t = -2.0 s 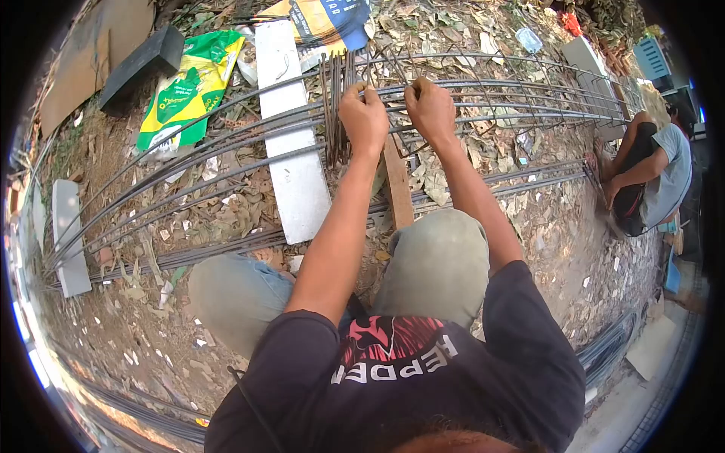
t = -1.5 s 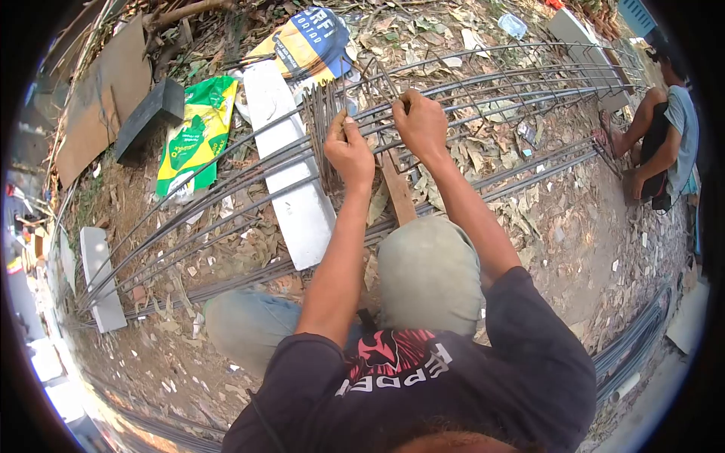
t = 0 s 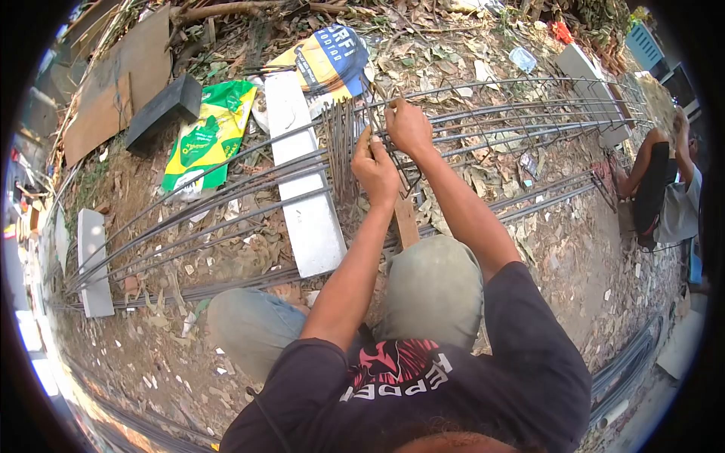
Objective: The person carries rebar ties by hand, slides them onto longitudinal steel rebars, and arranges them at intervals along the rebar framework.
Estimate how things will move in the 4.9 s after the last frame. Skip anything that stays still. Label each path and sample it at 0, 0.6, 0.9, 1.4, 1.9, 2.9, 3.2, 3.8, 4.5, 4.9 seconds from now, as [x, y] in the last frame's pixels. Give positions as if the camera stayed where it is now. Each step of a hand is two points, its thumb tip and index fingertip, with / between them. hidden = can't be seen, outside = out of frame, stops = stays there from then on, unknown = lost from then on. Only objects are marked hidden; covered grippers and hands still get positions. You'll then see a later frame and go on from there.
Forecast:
rectangular steel rebar tie: hidden hidden hidden [371, 139] [372, 137] [375, 135] [375, 136] [380, 133] [383, 136] [387, 135]
left hand: [377, 138]/[372, 131] [356, 114]/[344, 126] [371, 99]/[367, 99] [364, 89]/[365, 96] [365, 85]/[368, 96] [356, 80]/[360, 83] [354, 79]/[356, 82] [366, 70]/[365, 79] [369, 68]/[371, 83] [373, 66]/[375, 78]
right hand: [392, 114]/[394, 109] [392, 123]/[392, 122] [393, 122]/[395, 121] [390, 121]/[393, 119] [388, 121]/[390, 119] [383, 117]/[387, 117] [382, 116]/[386, 117] [381, 115]/[382, 112] [383, 113]/[389, 116] [386, 125]/[389, 123]

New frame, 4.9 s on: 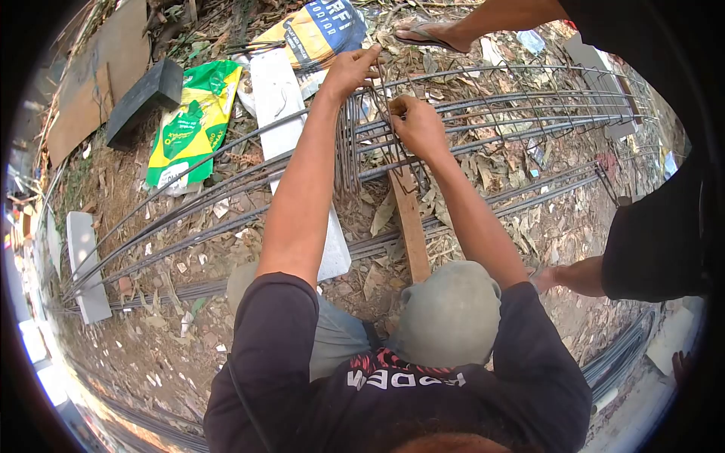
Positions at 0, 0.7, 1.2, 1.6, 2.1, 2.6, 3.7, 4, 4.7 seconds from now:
rectangular steel rebar tie: [403, 138] [413, 143] [412, 147] [422, 149] [420, 148] hidden [431, 145] [431, 138] [426, 140]
rectangular steel rebar tie: [392, 125] [399, 132] [399, 139] [411, 148] [397, 147] hidden [399, 144] [399, 138] [384, 138]
left hand: [378, 46]/[379, 58] [388, 71]/[384, 68] [381, 78]/[365, 75] [408, 140]/[386, 145] [389, 119]/[389, 128] [393, 121]/[394, 121] [397, 134]/[381, 140] [385, 136]/[377, 144] [374, 138]/[367, 137]
right hand: [392, 114]/[395, 111] [411, 111]/[412, 108] [404, 139]/[411, 130] [420, 134]/[425, 129] [421, 133]/[423, 126] [420, 133]/[419, 122] [437, 127]/[438, 111] [432, 118]/[429, 104] [429, 124]/[425, 109]

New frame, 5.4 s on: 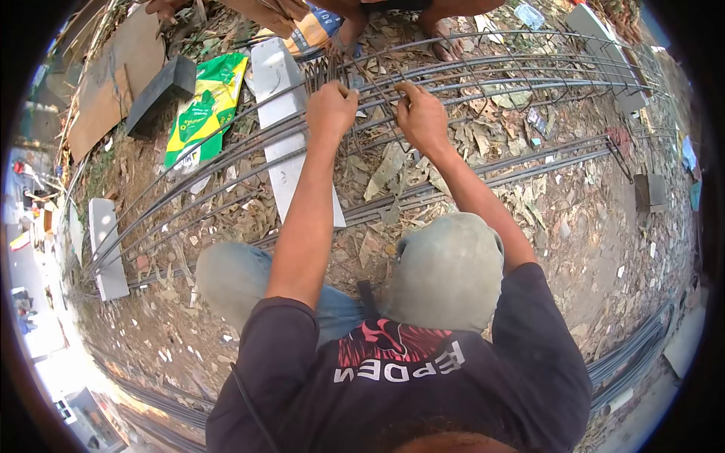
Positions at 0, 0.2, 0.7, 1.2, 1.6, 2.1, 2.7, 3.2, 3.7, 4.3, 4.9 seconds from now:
rectangular steel rebar tie: [362, 104] [383, 105] [393, 105] [394, 103] [392, 99] [388, 96] stops
left hand: [357, 89]/[346, 96] [381, 86]/[374, 104] [398, 90]/[395, 98] [401, 108]/[399, 112] [395, 99]/[396, 110] stops
right hand: [404, 101]/[399, 89] [401, 100]/[398, 86] [401, 89]/[400, 82] stops

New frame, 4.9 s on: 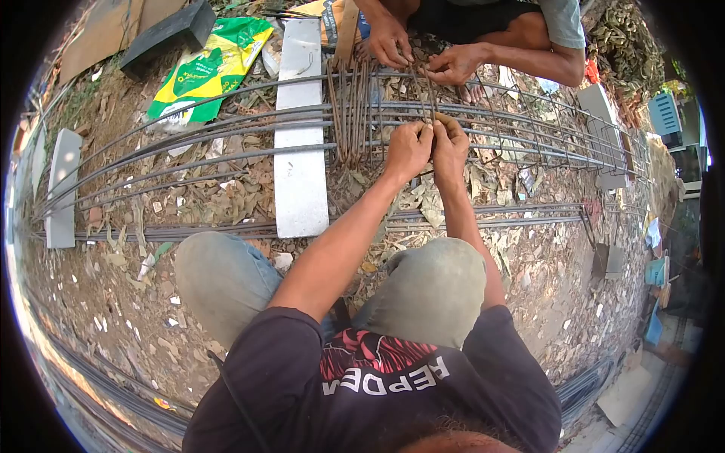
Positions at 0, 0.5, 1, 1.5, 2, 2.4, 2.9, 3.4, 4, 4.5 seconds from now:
rectangular steel rebar tie: [426, 121] [426, 121] [421, 120] [422, 111] [428, 109] [433, 109] [424, 113] [390, 119] hidden hidden
left hand: [430, 125]/[425, 139] [434, 124]/[427, 139] [428, 121]/[421, 139] [425, 115]/[419, 131] [435, 114]/[426, 128] [435, 115]/[437, 133] [423, 119]/[423, 127] [397, 95]/[398, 115] [347, 95]/[325, 107] [354, 111]/[329, 125]
right hand: [436, 122]/[432, 117] [441, 121]/[438, 115] [442, 122]/[440, 117] [441, 122]/[439, 115] [440, 119]/[437, 114] [442, 119]/[438, 115] [435, 125]/[433, 120] [436, 131]/[438, 120] [394, 159]/[402, 137] [392, 118]/[396, 104]

